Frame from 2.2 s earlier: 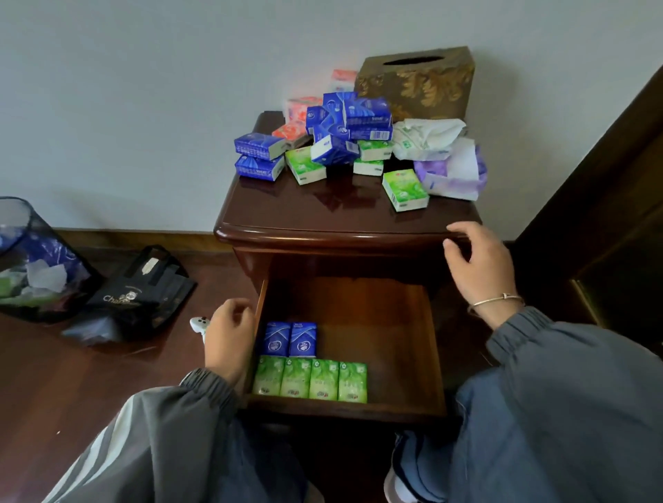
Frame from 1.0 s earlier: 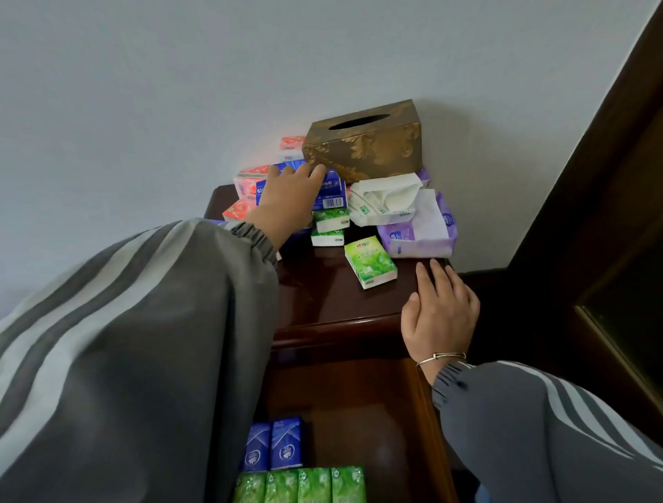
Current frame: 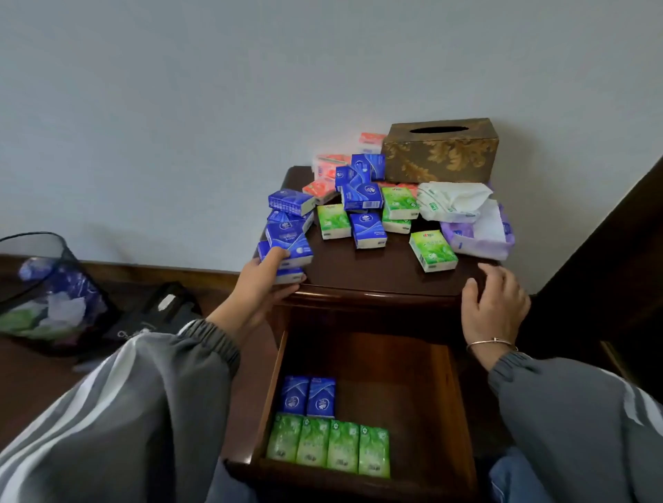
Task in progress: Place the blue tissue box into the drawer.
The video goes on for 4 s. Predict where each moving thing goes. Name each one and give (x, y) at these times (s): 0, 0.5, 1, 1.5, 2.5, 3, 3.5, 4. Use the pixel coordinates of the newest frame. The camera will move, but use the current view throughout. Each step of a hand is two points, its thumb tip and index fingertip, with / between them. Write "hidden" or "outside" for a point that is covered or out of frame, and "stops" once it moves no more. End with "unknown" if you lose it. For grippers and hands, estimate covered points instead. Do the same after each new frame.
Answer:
blue tissue packs: (287, 252) (287, 251) (286, 249) (285, 250) (285, 260) (256, 376) (267, 371) (279, 375)
blue tissue packs: (365, 211) (358, 203) (358, 194) (362, 226) (378, 228) (368, 394) (356, 401) (349, 401)
left hand: (288, 251)/(293, 255) (287, 251)/(286, 254) (285, 250)/(283, 252) (284, 250)/(280, 252) (287, 270)/(285, 265) (261, 383)/(271, 377) (271, 380)/(268, 375) (280, 382)/(278, 377)
right hand: (472, 281)/(481, 270) (352, 208)/(361, 182) (357, 202)/(367, 184) (345, 220)/(371, 215) (370, 222)/(393, 206) (360, 394)/(376, 379) (351, 393)/(371, 373) (348, 394)/(360, 369)

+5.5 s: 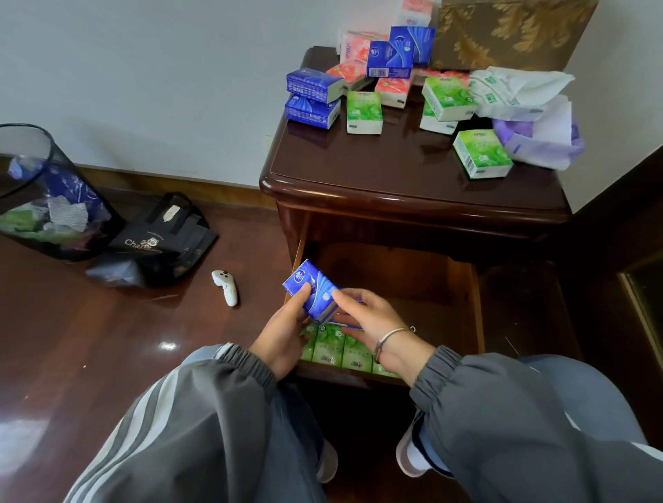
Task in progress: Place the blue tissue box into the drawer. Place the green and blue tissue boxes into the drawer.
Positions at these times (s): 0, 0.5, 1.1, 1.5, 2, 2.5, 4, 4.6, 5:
blue tissue packs: (313, 289) (333, 286) (332, 290) (410, 293) (396, 309) (390, 318) stops
blue tissue packs: (314, 97) (314, 97) (314, 97) (314, 97) (314, 97) (314, 97) (314, 97) (324, 102) (328, 132)
left hand: (312, 286)/(332, 292) (304, 289)/(313, 289) (326, 305)/(331, 302) (288, 306)/(276, 294) (299, 314)/(294, 310) (300, 314)/(292, 307) (290, 178)/(290, 165) (313, 122)/(318, 73) (333, 148)/(314, 107)
right hand: (332, 293)/(334, 294) (368, 286)/(368, 284) (348, 293)/(349, 290) (424, 288)/(421, 282) (395, 296)/(392, 277) (390, 301)/(388, 297) (538, 182)/(557, 182) (550, 192)/(568, 179) (552, 192)/(569, 178)

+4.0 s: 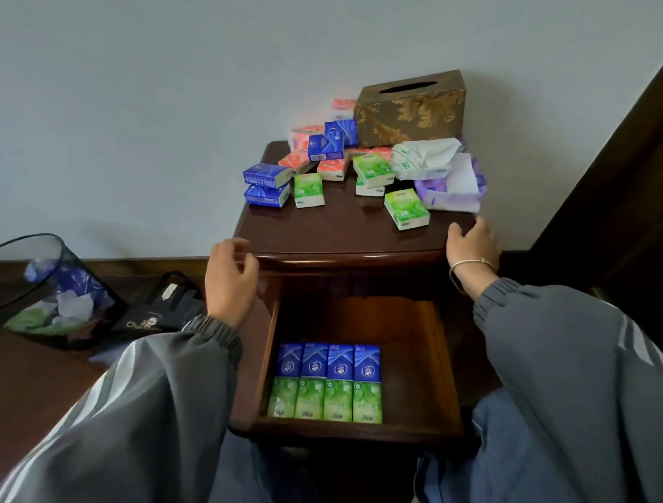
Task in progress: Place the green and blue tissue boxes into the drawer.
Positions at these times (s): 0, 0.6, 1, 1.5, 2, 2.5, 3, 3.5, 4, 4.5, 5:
blue tissue packs: (267, 185) (277, 186) (280, 210) (284, 226) (286, 225) (286, 225) (285, 225) (275, 229) (271, 345) (285, 342) (287, 331)
green tissue packs: (373, 169) (373, 169) (373, 169) (373, 169) (373, 169) (373, 145) (393, 201) (398, 210) (405, 367) (404, 406) (411, 407)
left hand: (246, 253)/(246, 243) (270, 203)/(269, 166) (286, 222)/(266, 193) (287, 239)/(273, 217) (287, 238)/(273, 214) (286, 238)/(273, 215) (286, 237)/(272, 214) (282, 242)/(263, 212) (291, 356)/(275, 331) (299, 352)/(283, 332) (303, 339)/(284, 320)
right hand: (457, 225)/(477, 221) (466, 232)/(483, 218) (466, 232)/(483, 218) (466, 232)/(481, 220) (365, 180)/(382, 161) (366, 158)/(386, 131) (387, 212)/(407, 186) (394, 234)/(413, 194) (427, 388)/(388, 343) (422, 419)/(387, 386) (425, 421)/(403, 378)

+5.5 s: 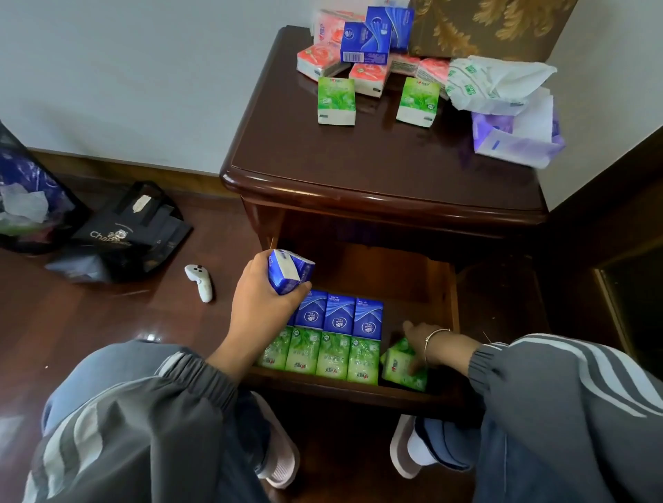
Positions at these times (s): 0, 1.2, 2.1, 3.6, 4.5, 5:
blue tissue packs: (289, 271) (293, 271) (298, 271) (406, 322) (395, 321) (396, 321)
left hand: (308, 284)/(285, 258) (313, 283)/(289, 258) (317, 283)/(293, 257) (287, 309)/(256, 293) (286, 315)/(261, 307) (278, 305)/(261, 298)
right hand: (409, 374)/(407, 325) (400, 357)/(410, 325) (396, 360)/(392, 341) (408, 309)/(407, 313) (388, 334)/(408, 298) (396, 282)/(389, 271)

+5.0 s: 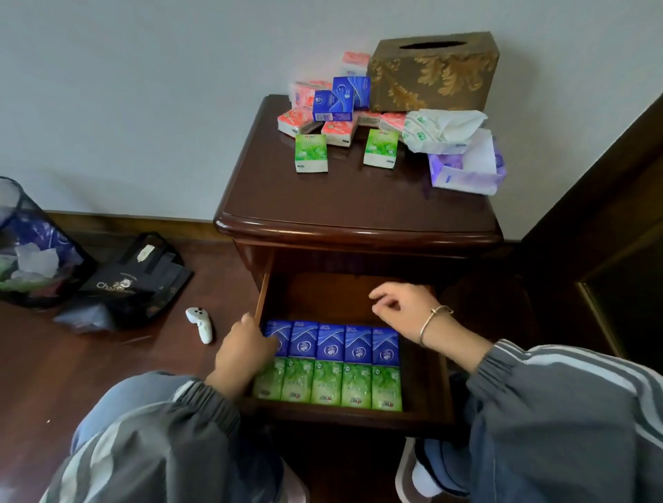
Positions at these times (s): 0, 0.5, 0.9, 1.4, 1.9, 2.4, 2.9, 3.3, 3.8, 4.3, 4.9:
green tissue packs: (311, 152) (311, 152) (318, 146) (387, 130) (298, 130) (260, 152) (259, 151) (257, 152) (233, 196) (298, 288) (387, 371)
blue tissue packs: (341, 99) (341, 99) (341, 99) (341, 99) (341, 99) (336, 102) (343, 109) (331, 76) (420, 298) (420, 317) (434, 309)
left hand: (270, 336)/(254, 330) (309, 166)/(290, 159) (340, 154)/(299, 131) (401, 146)/(384, 117) (307, 146)/(286, 106) (270, 172)/(251, 138) (269, 170)/(250, 136) (268, 169)/(247, 134) (253, 206)/(211, 174) (314, 295)/(290, 271) (397, 388)/(379, 349)
right hand: (375, 305)/(368, 295) (425, 205)/(427, 188) (428, 208)/(427, 189) (430, 209)/(428, 191) (430, 207)/(427, 190) (325, 97)/(336, 70) (320, 117)/(343, 87) (307, 86)/(322, 50) (412, 281)/(398, 276) (418, 297)/(411, 299) (432, 291)/(434, 295)

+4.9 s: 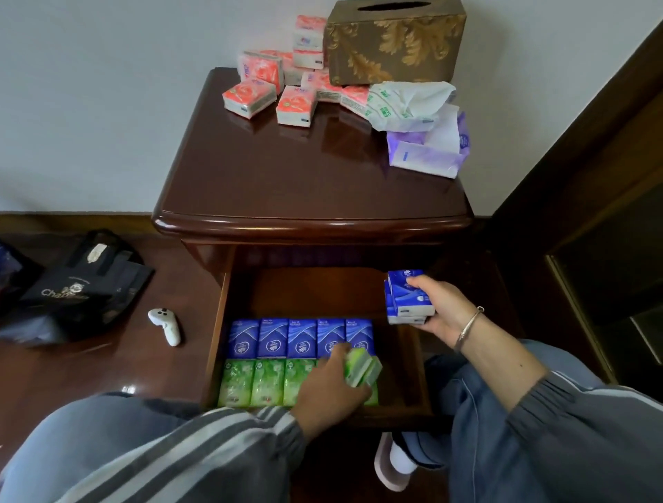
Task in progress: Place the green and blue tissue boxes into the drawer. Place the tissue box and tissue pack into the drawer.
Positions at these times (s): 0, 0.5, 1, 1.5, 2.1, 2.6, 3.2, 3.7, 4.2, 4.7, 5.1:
green tissue packs: (360, 368) (398, 373) (400, 377) (402, 385) (393, 382) stops
blue tissue packs: (407, 297) (421, 295) (418, 291) (415, 291) (391, 325) (383, 343) (382, 337) (385, 344) (386, 350) (391, 341) (391, 341)
left hand: (371, 385)/(352, 345) (406, 376)/(383, 346) (390, 373)/(380, 345) (398, 377)/(394, 353) (233, 324)/(212, 304) (252, 322)/(225, 308) (253, 322)/(230, 307) (248, 324)/(226, 307) (237, 329)/(221, 315) (231, 259)/(241, 252) (277, 140)/(283, 127)
right hand: (403, 281)/(406, 285) (423, 277)/(425, 283) (420, 274)/(422, 280) (413, 276)/(424, 275) (386, 335)/(376, 314) (393, 350)/(369, 319) (389, 327)/(367, 295) (382, 334)/(378, 322) (380, 334)/(368, 292) (450, 184)/(474, 153) (406, 176)/(429, 148)

